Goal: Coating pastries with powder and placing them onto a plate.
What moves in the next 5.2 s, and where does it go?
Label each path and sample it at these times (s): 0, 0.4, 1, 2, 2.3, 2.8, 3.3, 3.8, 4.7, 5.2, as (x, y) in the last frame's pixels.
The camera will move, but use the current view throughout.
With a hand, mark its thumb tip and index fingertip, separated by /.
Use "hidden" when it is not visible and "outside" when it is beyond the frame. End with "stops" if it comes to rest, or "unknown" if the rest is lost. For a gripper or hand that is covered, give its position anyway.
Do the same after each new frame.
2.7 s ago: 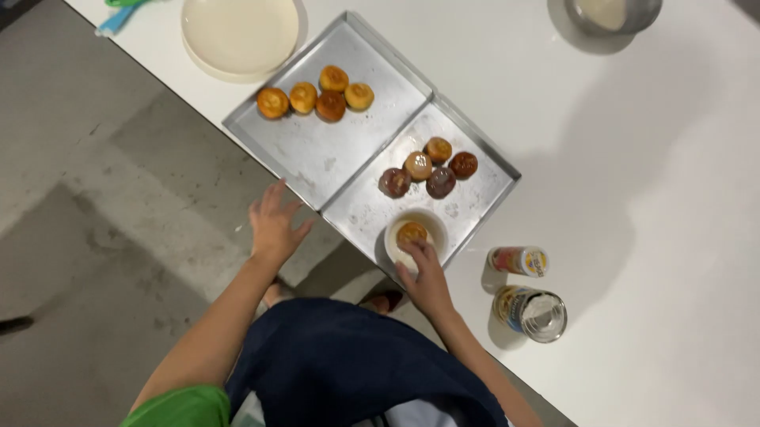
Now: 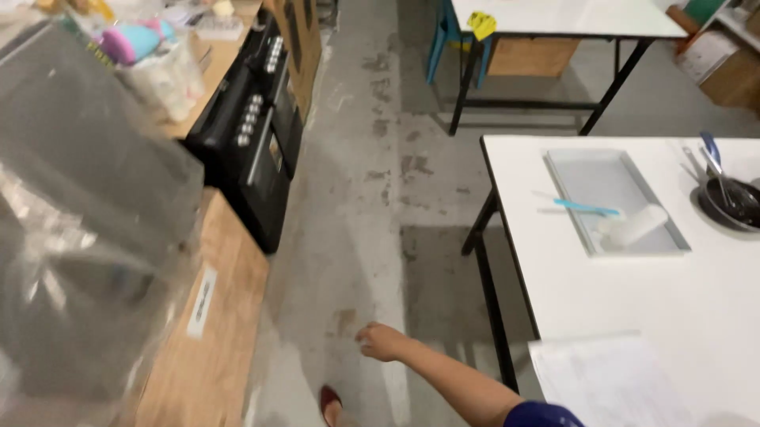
right hand: (367, 353)/(363, 341) (419, 309)/(423, 309) (415, 146)/(417, 144) (424, 60)/(426, 59) (393, 4)/(394, 7) (411, 10)/(412, 13) outside outside outside outside

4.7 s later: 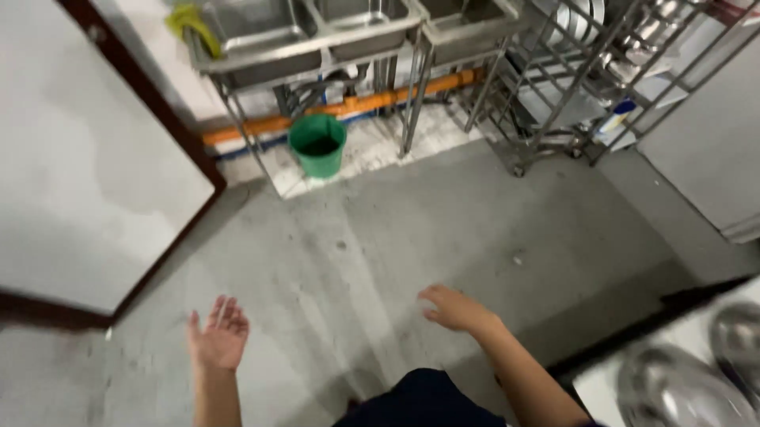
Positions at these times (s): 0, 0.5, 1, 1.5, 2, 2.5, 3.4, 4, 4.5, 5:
left hand: (192, 312)/(221, 298) (214, 157)/(236, 151) (245, 32)/(262, 33) outside outside outside outside outside outside outside
right hand: (428, 310)/(423, 295) (401, 125)/(399, 120) outside outside outside outside outside outside outside outside

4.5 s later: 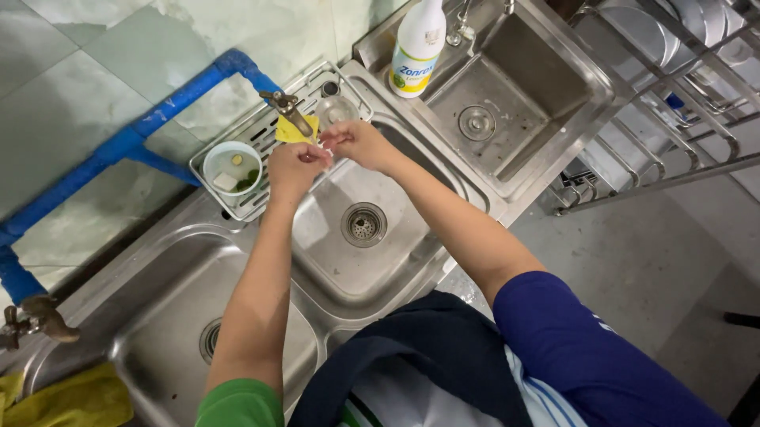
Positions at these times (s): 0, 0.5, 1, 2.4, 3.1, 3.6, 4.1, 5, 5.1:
brass faucet handle: (281, 103) (281, 103) (281, 103) (281, 103) (273, 104) (266, 89) (263, 85) (280, 101) (276, 98)
left hand: (326, 161)/(325, 157) (318, 153)/(314, 167) (305, 150)/(310, 151) (286, 149)/(290, 142) (305, 139)/(304, 147) (311, 174)/(303, 171) (324, 211)/(316, 201) (279, 258)/(270, 250) (293, 255)/(283, 248)
right hand: (334, 150)/(322, 140) (325, 152)/(311, 142) (317, 152)/(306, 140) (292, 141)/(290, 152) (283, 127)/(271, 112) (269, 116)/(251, 92) (265, 100)/(258, 85) (260, 105)/(289, 94) (261, 103)/(286, 94)

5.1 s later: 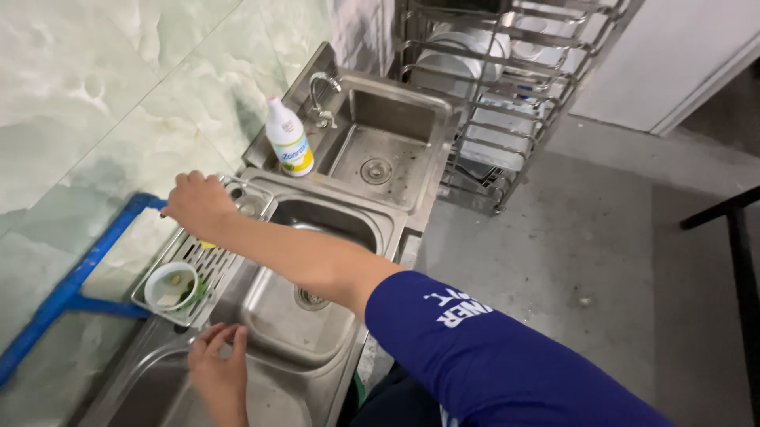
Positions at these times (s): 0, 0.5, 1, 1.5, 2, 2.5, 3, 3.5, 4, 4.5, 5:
left hand: (241, 331)/(230, 329) (274, 312)/(266, 290) (461, 255)/(462, 241) (572, 171)/(564, 171) (559, 115)/(558, 110) (592, 86)/(595, 83) (625, 118)/(630, 118) (696, 241)/(719, 237) outside outside outside
right hand: (165, 218)/(184, 205) (305, 268)/(292, 259) (532, 222)/(530, 224) (651, 180)/(644, 178) outside outside outside outside outside outside outside

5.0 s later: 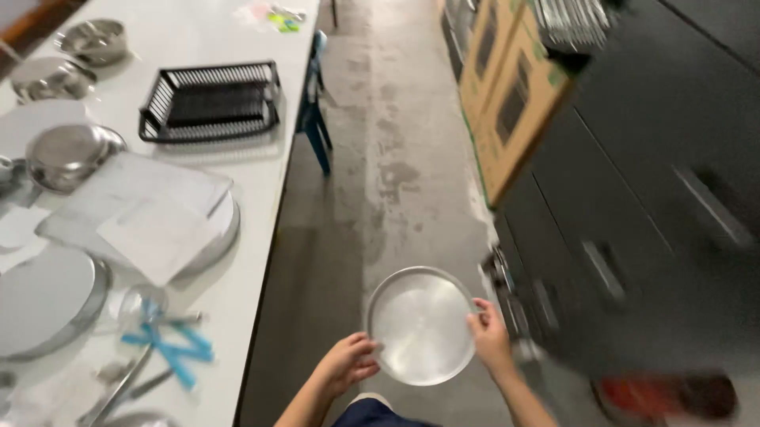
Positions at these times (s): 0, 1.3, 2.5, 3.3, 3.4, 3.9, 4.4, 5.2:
round metal pan: (422, 326) (362, 91) outside outside outside outside outside outside
left hand: (376, 343)/(372, 342) (357, 108)/(359, 111) outside/(374, 3) outside outside outside outside outside
right hand: (470, 315)/(475, 300) (417, 10)/(413, 14) outside outside outside outside outside outside

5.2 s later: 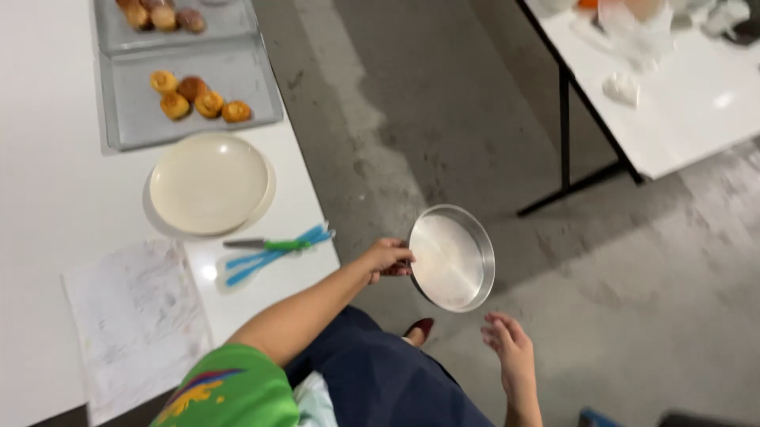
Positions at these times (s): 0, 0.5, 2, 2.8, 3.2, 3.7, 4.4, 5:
round metal pan: (451, 259) (429, 158) outside outside outside outside outside outside
left hand: (412, 255)/(413, 255) (394, 190)/(393, 192) (268, 25)/(272, 31) outside outside outside outside outside
right hand: (498, 319)/(491, 311) (523, 171)/(513, 171) outside outside outside outside outside outside

